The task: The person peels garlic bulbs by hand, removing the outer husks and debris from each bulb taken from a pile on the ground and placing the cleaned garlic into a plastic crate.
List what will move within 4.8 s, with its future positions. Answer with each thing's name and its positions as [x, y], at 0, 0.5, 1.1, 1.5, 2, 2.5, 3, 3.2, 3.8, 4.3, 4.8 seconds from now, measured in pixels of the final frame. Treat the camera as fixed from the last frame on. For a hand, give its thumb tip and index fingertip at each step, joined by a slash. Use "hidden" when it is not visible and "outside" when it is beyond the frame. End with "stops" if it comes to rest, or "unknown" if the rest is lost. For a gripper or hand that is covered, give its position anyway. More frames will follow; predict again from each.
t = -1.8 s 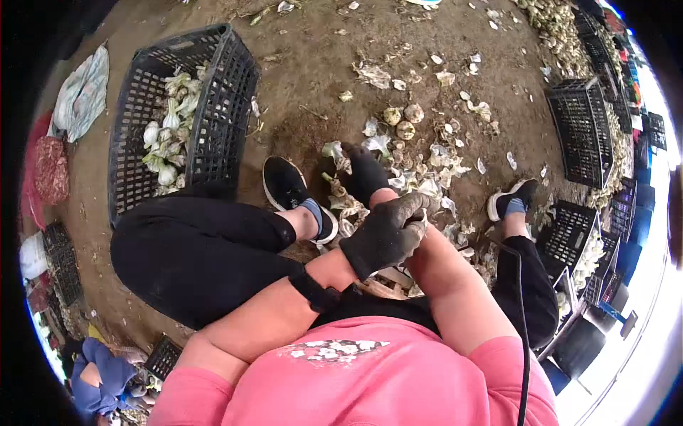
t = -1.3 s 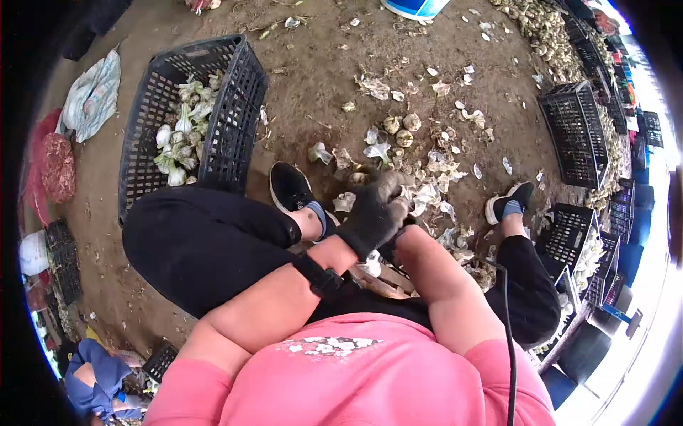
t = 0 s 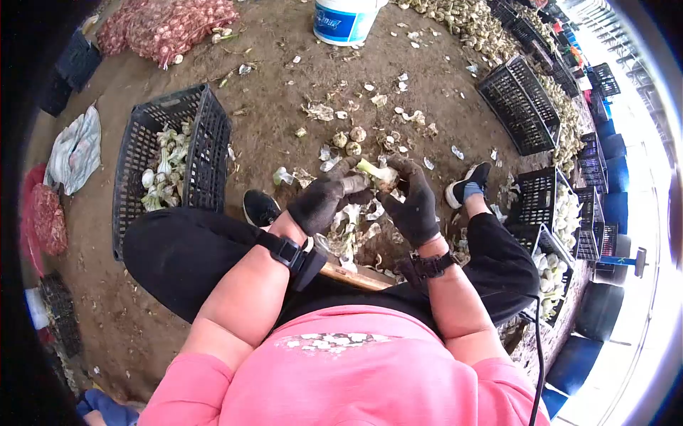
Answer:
garlic bulb: [384, 178] [375, 187] [382, 181] [360, 181] [381, 191] [374, 180] [377, 187] [372, 177] [496, 196] hidden hidden
left hand: [362, 180]/[370, 160] [365, 196]/[384, 165] [351, 193]/[344, 175] [366, 197]/[361, 168] [373, 204]/[383, 179] [368, 185]/[378, 169] [365, 191]/[383, 177] [360, 186]/[376, 174] [361, 214]/[367, 190] [357, 207]/[356, 190] [341, 193]/[342, 177]
right hand: [381, 187]/[391, 161] [386, 176]/[374, 170] [399, 172]/[388, 164] [374, 185]/[379, 184] [388, 184]/[380, 190] [403, 178]/[398, 183] [382, 187]/[386, 187] [385, 195]/[387, 191] [512, 189]/[501, 185] [392, 159]/[396, 156] [355, 144]/[361, 146]

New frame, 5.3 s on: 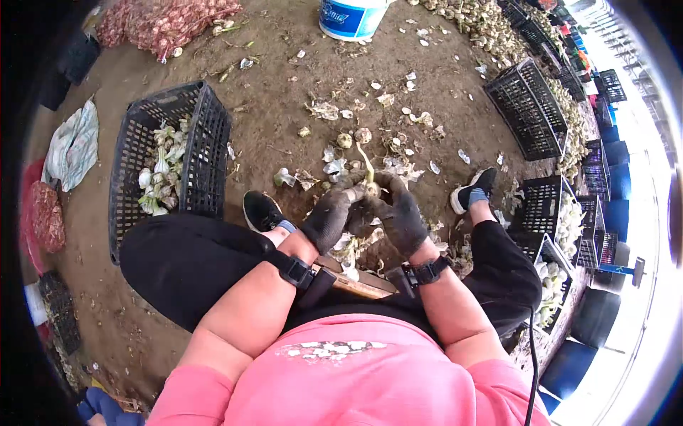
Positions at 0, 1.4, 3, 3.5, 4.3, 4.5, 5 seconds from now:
garlic bulb: [371, 187] [382, 208] [376, 205] [367, 206] [501, 212] hidden hidden
left hand: [364, 190]/[373, 178] [346, 191]/[348, 190] [372, 219]/[391, 200] [376, 219]/[389, 208] [357, 232]/[364, 213] [364, 225]/[371, 204] [361, 215]/[362, 195]
right hand: [369, 192]/[370, 176] [382, 205]/[376, 194] [389, 200]/[397, 203] [388, 212]/[393, 206] [517, 202]/[509, 201] [546, 211]/[548, 209] [366, 139]/[368, 123]

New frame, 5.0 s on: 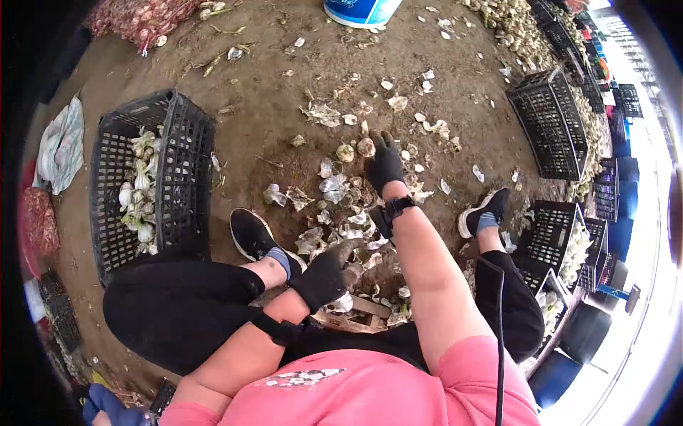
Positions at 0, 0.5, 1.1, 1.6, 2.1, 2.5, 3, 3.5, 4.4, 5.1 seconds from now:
garlic bulb: [366, 147] [373, 209] [383, 253] [382, 256] [382, 252] [382, 254] [383, 268] [399, 264] [369, 238] [382, 263]
left hand: [357, 266]/[360, 239] [351, 235]/[347, 205] [374, 272]/[386, 263] [373, 265]/[379, 247] [366, 259]/[377, 229] [372, 287]/[398, 258] [370, 297]/[397, 274] [349, 255]/[355, 235] [364, 271]/[373, 233] [384, 286]/[398, 266]
right hand: [371, 156]/[375, 136] [367, 211]/[365, 198] [380, 278]/[389, 248] [371, 284]/[394, 253] [376, 275]/[394, 245] [405, 249]/[388, 240] [405, 266]/[384, 254] [407, 279]/[400, 255] [381, 248]/[388, 246] [403, 293]/[409, 267]

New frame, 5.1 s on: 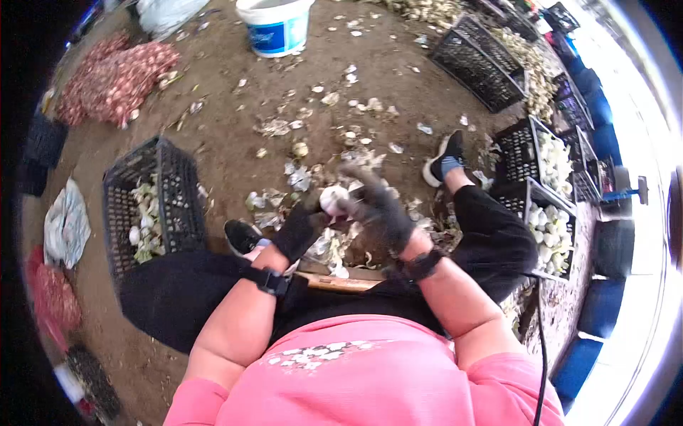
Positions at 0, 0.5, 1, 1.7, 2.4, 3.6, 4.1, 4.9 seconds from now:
garlic bulb: [300, 149] [300, 149] [300, 149] [316, 183] [336, 186] [336, 187] [332, 188] [338, 180]
left hand: [336, 211]/[343, 193] [335, 209]/[343, 192] [319, 204]/[321, 188] [302, 179]/[301, 166] [312, 191]/[320, 177] [314, 192]/[319, 172] [307, 191]/[316, 171] [321, 192]/[317, 174]
right hand: [342, 199]/[341, 179] [539, 154]/[533, 153] [302, 152]/[304, 134] [303, 191]/[294, 161] [320, 199]/[324, 173] [314, 203]/[314, 174] [331, 172]/[316, 173] [333, 173]/[326, 167]

